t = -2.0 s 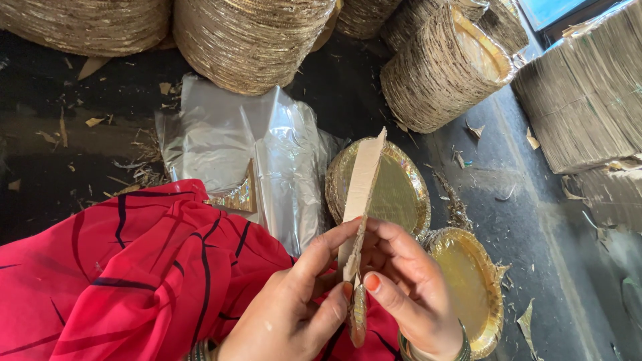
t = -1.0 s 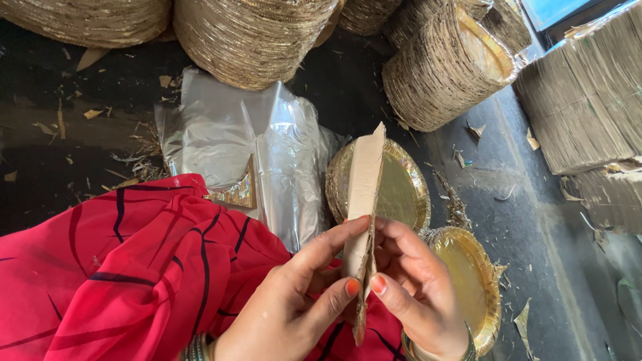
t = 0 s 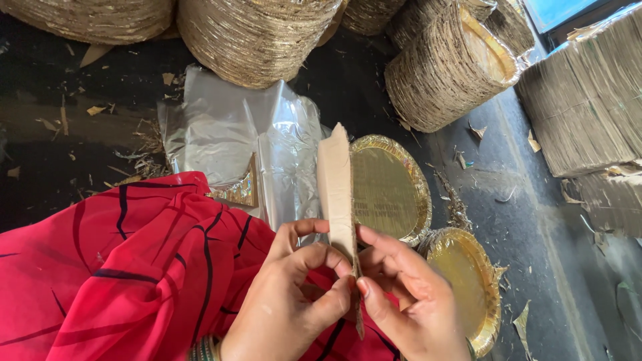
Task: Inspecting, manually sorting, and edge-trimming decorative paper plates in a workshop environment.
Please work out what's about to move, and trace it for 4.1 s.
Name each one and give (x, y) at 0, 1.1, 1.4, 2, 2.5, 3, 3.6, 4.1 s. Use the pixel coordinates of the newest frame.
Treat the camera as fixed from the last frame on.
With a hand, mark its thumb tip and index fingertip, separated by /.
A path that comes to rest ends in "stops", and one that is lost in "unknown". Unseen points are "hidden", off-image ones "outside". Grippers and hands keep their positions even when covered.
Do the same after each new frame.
holographic gold paper plate: (338, 216) (500, 254) (605, 241) (382, 211) (292, 121) (486, 164) (414, 196) (408, 199)
plain gold paper plate: (351, 219) (390, 238) (397, 207) (440, 219) (397, 188) (449, 208) hidden hidden
left hand: (347, 291)/(342, 277) (285, 217)/(292, 215) (351, 267)/(326, 227) (253, 203)/(257, 159) (206, 170)/(191, 142) (290, 208)/(279, 170) (286, 222)/(295, 211) (282, 223)/(292, 217)
right hand: (364, 287)/(365, 233) (436, 257)/(428, 231) (364, 276)/(351, 239) (502, 246)/(501, 217) (384, 218)/(382, 212) (358, 251)/(371, 222) (358, 234)/(367, 228) (415, 278)/(431, 264)

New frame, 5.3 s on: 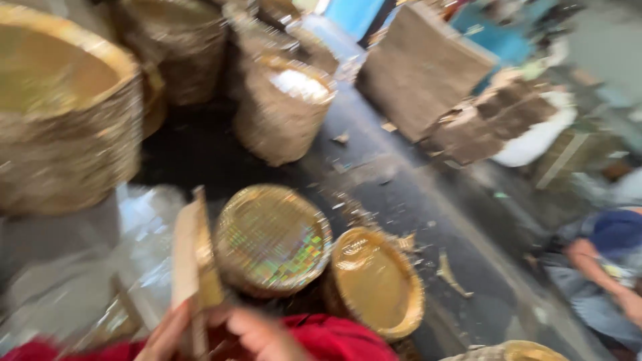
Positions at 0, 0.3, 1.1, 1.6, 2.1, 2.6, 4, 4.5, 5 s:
plain gold paper plate: (206, 273) (196, 310) (205, 297) (212, 294) (216, 292) stops
holographic gold paper plate: (188, 271) (198, 301) (184, 301) (185, 303) (183, 304) (191, 302) (186, 303) (185, 304) (180, 304)
left hand: (189, 356)/(182, 323) outside/(193, 303) outside/(179, 305) outside/(181, 306) outside/(177, 309) outside/(182, 310) outside/(183, 312) outside/(183, 310) outside/(168, 306)
right hand: (231, 344)/(220, 298) (233, 352)/(215, 312) outside/(210, 310) outside/(210, 312) outside/(217, 305) (238, 346)/(226, 303) outside/(220, 306) outside/(219, 305) outside/(215, 312)

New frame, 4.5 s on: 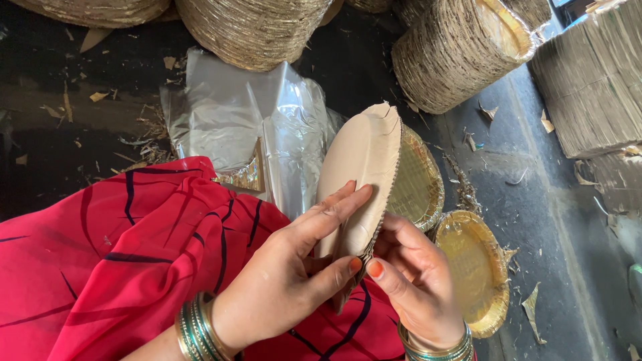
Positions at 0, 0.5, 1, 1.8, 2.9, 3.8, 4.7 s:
plain gold paper plate: (374, 201) (375, 196) (389, 194) (390, 195) (383, 188) (577, 179) (422, 160)
holographic gold paper plate: (358, 196) (356, 193) (359, 192) (359, 193) (357, 188) (304, 137) (360, 151)
left hand: (354, 269)/(370, 199) (350, 270)/(367, 188) (360, 282)/(364, 186) (351, 273)/(362, 187) (370, 283)/(340, 231) (211, 146)/(212, 157) (336, 229)/(325, 214)
right hand: (376, 265)/(368, 213) (373, 265)/(363, 217) (369, 263)/(361, 232) (370, 262)/(359, 233) (365, 263)/(361, 232) (610, 235)/(631, 222) (358, 253)/(355, 218)

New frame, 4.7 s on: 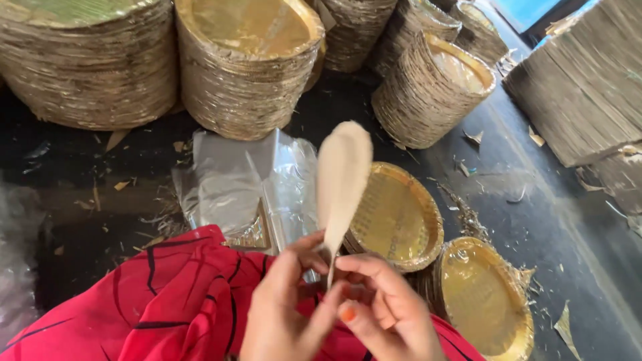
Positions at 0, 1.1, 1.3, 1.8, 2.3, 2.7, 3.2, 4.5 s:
holographic gold paper plate: (341, 206) (344, 258) (341, 260) (337, 260) (342, 259) (427, 193) (387, 218) (448, 238)
gold paper plates stuck together: (485, 299) (485, 299) (485, 299) (485, 299) (485, 299) (485, 299) (485, 299) (364, 257)
left hand: (329, 279)/(317, 266) (343, 320)/(339, 279) (345, 318)/(343, 284) (338, 313)/(336, 293) (341, 312)/(341, 287) (300, 282)/(307, 270) (285, 269)/(292, 260) (301, 284)/(296, 232)
right hand: (352, 300)/(346, 266) (370, 304)/(365, 269) (373, 301)/(368, 268) (366, 324)/(364, 258) (365, 328)/(363, 265) (480, 240)/(487, 218) (369, 264)/(372, 248) (384, 333)/(369, 301)

